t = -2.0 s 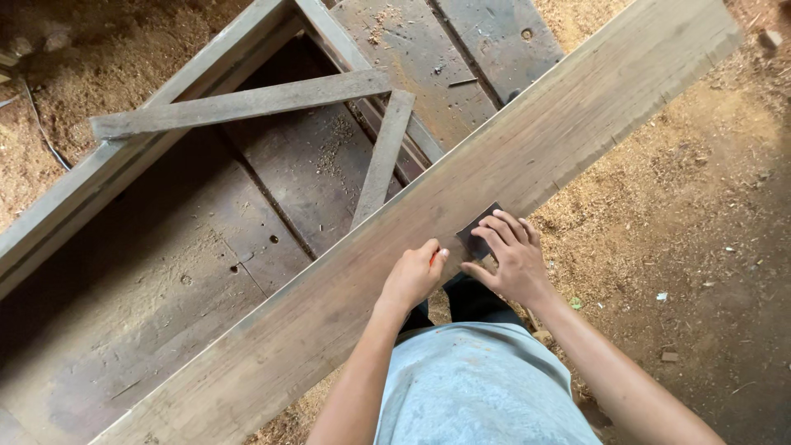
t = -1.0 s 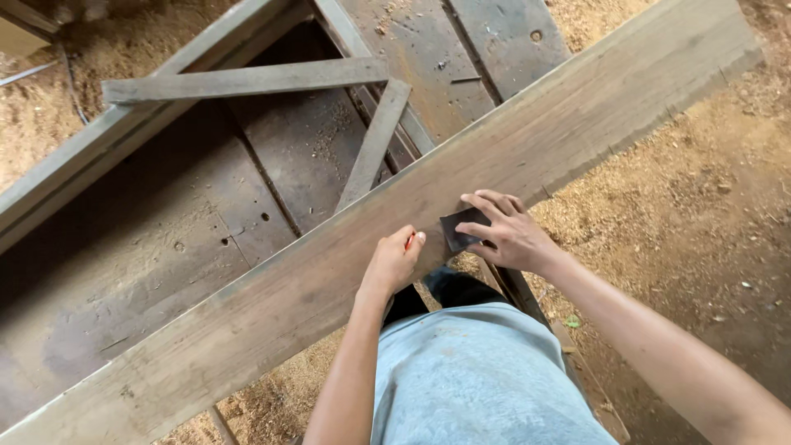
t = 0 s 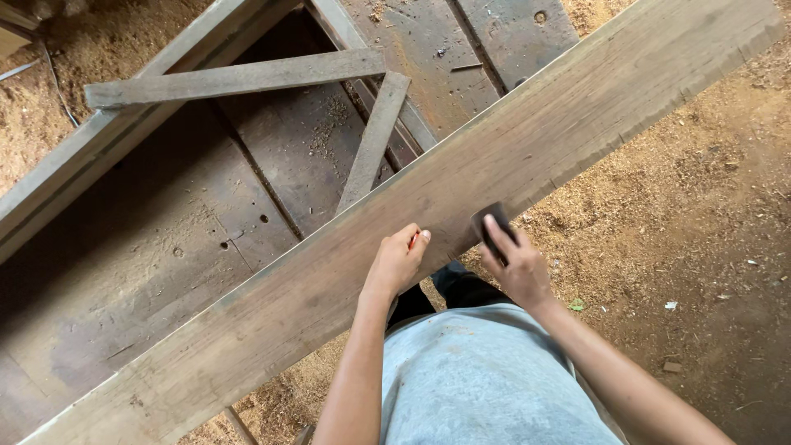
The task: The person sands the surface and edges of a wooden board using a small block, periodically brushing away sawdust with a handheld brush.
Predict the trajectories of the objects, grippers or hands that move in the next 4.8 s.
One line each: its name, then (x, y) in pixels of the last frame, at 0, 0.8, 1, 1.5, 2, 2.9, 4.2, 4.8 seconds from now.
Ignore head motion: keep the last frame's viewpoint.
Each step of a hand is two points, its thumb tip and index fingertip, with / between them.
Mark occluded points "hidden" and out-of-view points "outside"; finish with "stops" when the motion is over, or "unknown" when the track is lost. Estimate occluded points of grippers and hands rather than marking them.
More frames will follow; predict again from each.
dark sandpaper block: (493, 227) (502, 216) (500, 219) (452, 220) (479, 221) (488, 239) (455, 218) (463, 224)
brush with orange-red handle: (413, 241) (418, 244) (417, 247) (416, 237) (412, 239) (413, 240) (393, 263) (399, 257)
left hand: (426, 232)/(419, 243) (430, 239)/(419, 248) (430, 240)/(419, 249) (427, 235)/(419, 241) (423, 240)/(415, 246) (427, 237)/(417, 245) (403, 260)/(391, 267) (410, 252)/(398, 257)
right hand: (477, 252)/(484, 220) (488, 238)/(500, 202) (489, 237)/(497, 217) (443, 232)/(452, 238) (462, 225)/(465, 233) (465, 243)/(464, 253) (437, 233)/(441, 237) (444, 231)/(448, 239)

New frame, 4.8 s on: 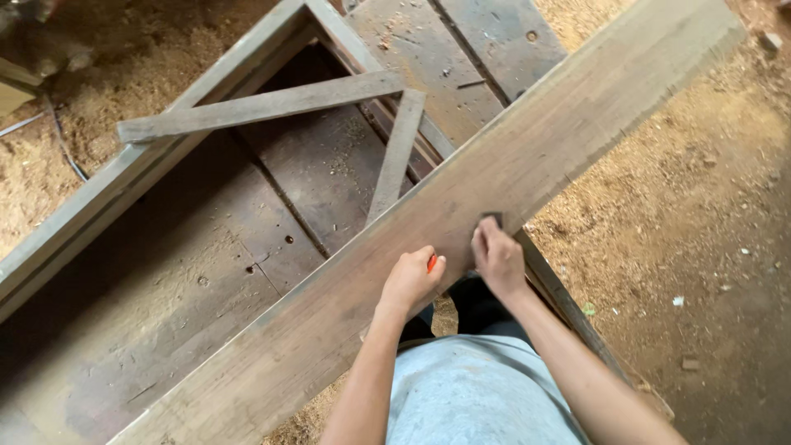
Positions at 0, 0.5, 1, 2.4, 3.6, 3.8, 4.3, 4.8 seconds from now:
dark sandpaper block: (491, 222) (463, 254) (498, 227) (451, 259) (443, 263) (475, 244) (445, 268) (466, 242)
brush with orange-red handle: (431, 263) (426, 264) (431, 251) (422, 277) (413, 271) stops
left hand: (443, 256)/(430, 264) (439, 260)/(427, 268) (443, 248)/(431, 260) (430, 275)/(421, 279) (424, 268)/(415, 275) stops
right hand: (473, 232)/(477, 240) (458, 268)/(462, 268) (483, 244)/(484, 249) (444, 271)/(446, 266) (445, 275)/(444, 274) (461, 265)/(464, 266) (440, 280)/(443, 276) (452, 255)/(454, 257)

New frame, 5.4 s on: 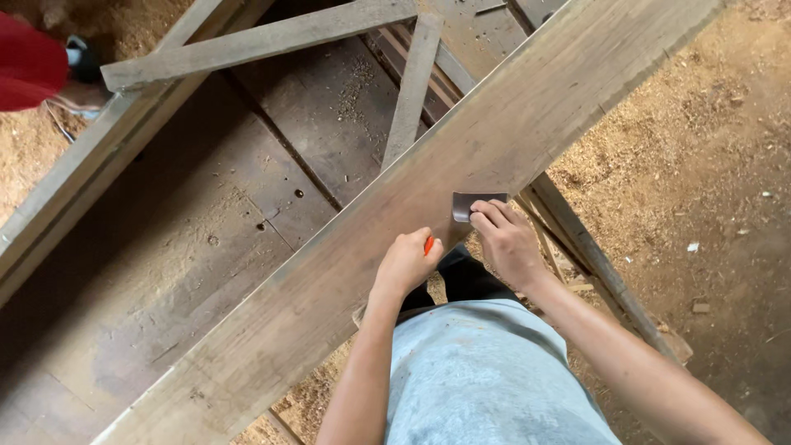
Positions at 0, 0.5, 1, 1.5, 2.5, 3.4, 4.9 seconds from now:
dark sandpaper block: (473, 206) (459, 220) (455, 231) (476, 217) (460, 235) (465, 208) (493, 204)
brush with orange-red handle: (428, 246) (424, 246) (424, 249) (424, 247) (424, 247) (412, 242) (411, 248)
left hand: (439, 239)/(427, 247) (437, 244)/(421, 249) (436, 244)/(424, 248) (436, 243)/(422, 253) (439, 240)/(425, 249) (423, 235)/(418, 257) (427, 239)/(411, 250)
right hand: (476, 232)/(469, 221) (469, 243)/(461, 235) (467, 256)/(458, 249) (478, 237)/(470, 233) (475, 255)/(464, 250) (480, 223)/(468, 211) (471, 221)/(472, 219)

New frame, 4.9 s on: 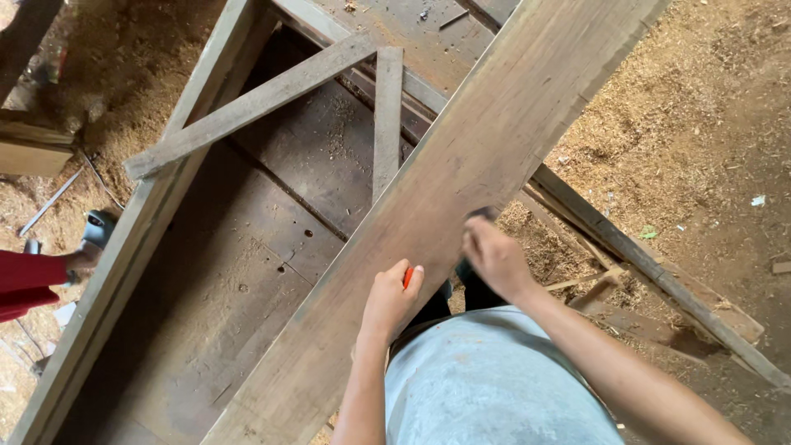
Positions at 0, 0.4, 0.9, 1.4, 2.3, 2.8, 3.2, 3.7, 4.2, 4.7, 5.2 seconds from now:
dark sandpaper block: (480, 218) (491, 214) (441, 266) (480, 240) (459, 255) (435, 283) (429, 283) (442, 264) (435, 273) (453, 265) (408, 292)
brush with orange-red handle: (408, 277) (408, 274) (410, 272) (408, 293) (407, 295) (407, 297) (404, 300) (407, 303) (404, 303) (403, 307) (379, 313)
left hand: (421, 266)/(409, 278) (419, 266)/(409, 277) (421, 266)/(415, 275) (417, 289)/(410, 299) (415, 291)/(410, 300) (415, 294)/(409, 300) (411, 304)/(406, 309) (413, 305)/(409, 310) (414, 305)/(411, 311) (409, 307)/(408, 317) (386, 311)/(386, 325)
right hand: (461, 239)/(462, 236) (471, 235)/(475, 229) (445, 274)/(443, 266) (464, 265)/(471, 262) (447, 273)/(450, 268) (436, 286)/(434, 277) (431, 304)/(430, 297) (429, 287)/(433, 284) (434, 289)/(438, 284) (437, 285)/(443, 282) (403, 306)/(407, 297)

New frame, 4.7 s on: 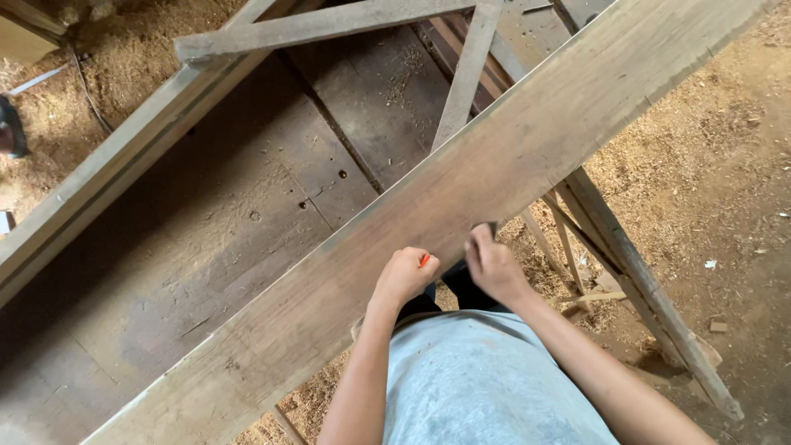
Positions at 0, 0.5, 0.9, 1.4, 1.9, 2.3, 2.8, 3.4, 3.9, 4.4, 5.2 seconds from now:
dark sandpaper block: (484, 231) (437, 245) (436, 242) (442, 240) (443, 238) (452, 237) (407, 261) (407, 264) (433, 257) (413, 263) (395, 268)
brush with orange-red handle: (424, 261) (399, 260) (399, 260) (395, 260) (390, 267) (386, 265) (382, 269) (379, 271) (375, 280) (381, 278) (369, 292)
left hand: (432, 261)/(425, 272) (409, 259)/(403, 274) (406, 255)/(397, 265) (403, 260)/(394, 266) (399, 264)/(389, 271) (395, 265)/(386, 274) (393, 269)/(382, 275) (391, 272)/(379, 276) (384, 284)/(376, 287) (390, 279)/(383, 289) (376, 295)/(370, 302)
right hand: (462, 247)/(469, 246) (429, 257)/(436, 249) (423, 254)/(429, 244) (422, 255)/(430, 243) (425, 252)/(435, 253) (427, 250)/(434, 257) (408, 271)/(408, 264) (397, 273)/(403, 273) (419, 257)/(419, 271) (409, 275)/(416, 274) (391, 287)/(398, 286)

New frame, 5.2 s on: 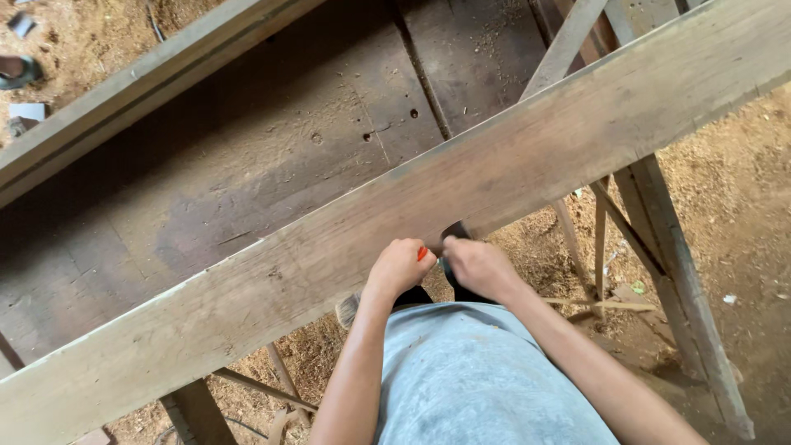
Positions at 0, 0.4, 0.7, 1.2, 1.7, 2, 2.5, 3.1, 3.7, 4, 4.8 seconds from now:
dark sandpaper block: (455, 235) (459, 256) (480, 235) (470, 226) (497, 222) (504, 217) (532, 209) (553, 198) (542, 197) (537, 201) (563, 187)
brush with orange-red handle: (421, 253) (418, 264) (415, 269) (432, 262) (453, 244) (457, 243) (462, 238) (469, 237) (473, 225) (477, 228) (481, 222)
left hand: (429, 257)/(420, 264) (425, 268)/(415, 271) (421, 272)/(414, 275) (438, 268)/(428, 271) (461, 252)/(447, 255) (467, 245)/(453, 250) (475, 234)/(461, 241) (483, 235)/(466, 244) (486, 221)/(473, 237) (491, 223)/(476, 240) (493, 217)/(478, 228)
right hand: (447, 252)/(453, 253) (454, 242)/(460, 256) (464, 240)/(467, 255) (463, 243)/(468, 239) (496, 250)/(493, 244) (508, 241)/(502, 230) (527, 229)/(526, 218) (535, 224)/(532, 214) (542, 219)/(527, 214) (545, 216)/(533, 207) (552, 210)/(550, 189)

